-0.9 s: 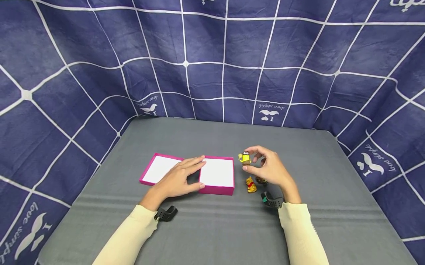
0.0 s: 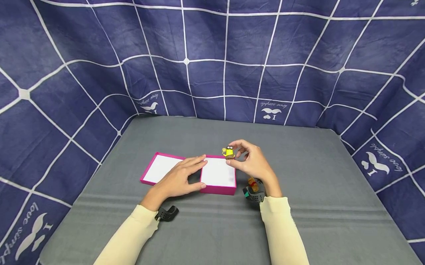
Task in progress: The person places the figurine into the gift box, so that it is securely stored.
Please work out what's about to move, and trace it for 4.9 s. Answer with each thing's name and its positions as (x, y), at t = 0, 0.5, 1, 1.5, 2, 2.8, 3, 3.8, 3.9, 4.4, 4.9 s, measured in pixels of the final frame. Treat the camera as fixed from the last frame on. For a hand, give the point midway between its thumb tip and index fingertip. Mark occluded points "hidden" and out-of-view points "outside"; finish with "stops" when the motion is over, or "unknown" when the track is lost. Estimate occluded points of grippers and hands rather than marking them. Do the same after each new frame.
yellow two-eyed minion figurine: (229, 152) (224, 155) (219, 155) (215, 158) (214, 162) (210, 165) (210, 165) (210, 167) stops
right hand: (226, 156) (220, 157) (215, 158) (211, 161) (210, 165) (206, 168) (206, 168) (207, 170) stops

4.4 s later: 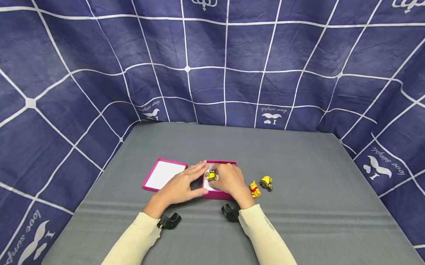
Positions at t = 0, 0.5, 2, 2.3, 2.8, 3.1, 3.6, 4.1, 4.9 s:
right hand: (208, 180) (207, 178) (209, 167) (213, 164) (222, 158) (230, 159) (244, 163) (258, 165) (273, 168)

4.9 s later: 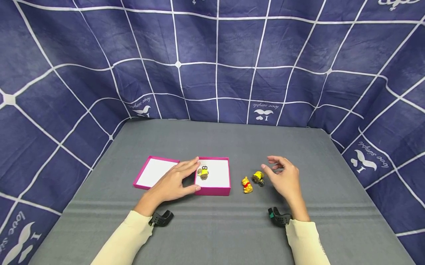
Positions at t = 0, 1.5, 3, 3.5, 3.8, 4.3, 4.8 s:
right hand: (264, 163) (261, 174) (257, 181) stops

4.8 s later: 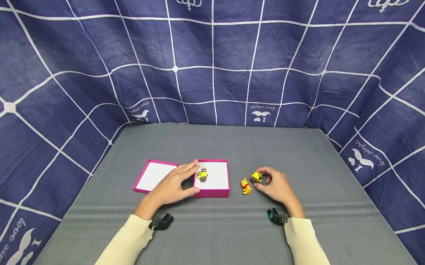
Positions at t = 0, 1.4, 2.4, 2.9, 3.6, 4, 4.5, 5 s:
yellow minion figurine with dark ball: (256, 177) (258, 176) (255, 171) (250, 166) (242, 159) (238, 158) (233, 157) (228, 155)
right hand: (254, 181) (256, 179) (252, 173) (247, 168) (240, 161) (235, 160) (230, 158) (226, 156)

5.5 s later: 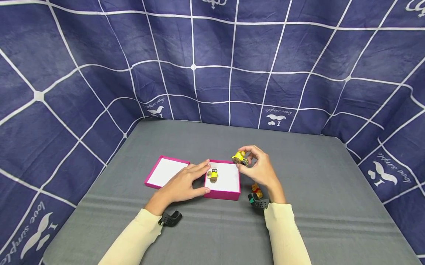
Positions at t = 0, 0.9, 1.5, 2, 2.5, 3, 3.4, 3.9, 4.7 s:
yellow minion figurine with dark ball: (240, 158) (236, 160) (231, 162) (228, 167) (226, 171) (225, 174) stops
right hand: (237, 159) (234, 161) (227, 164) (224, 168) (222, 173) (222, 175) (221, 177) stops

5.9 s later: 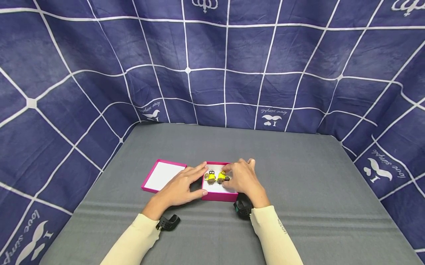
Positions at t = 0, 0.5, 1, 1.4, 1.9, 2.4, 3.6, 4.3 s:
right hand: (221, 179) (221, 178) (221, 178) (221, 178) (220, 178) (220, 175) (228, 166) (236, 164)

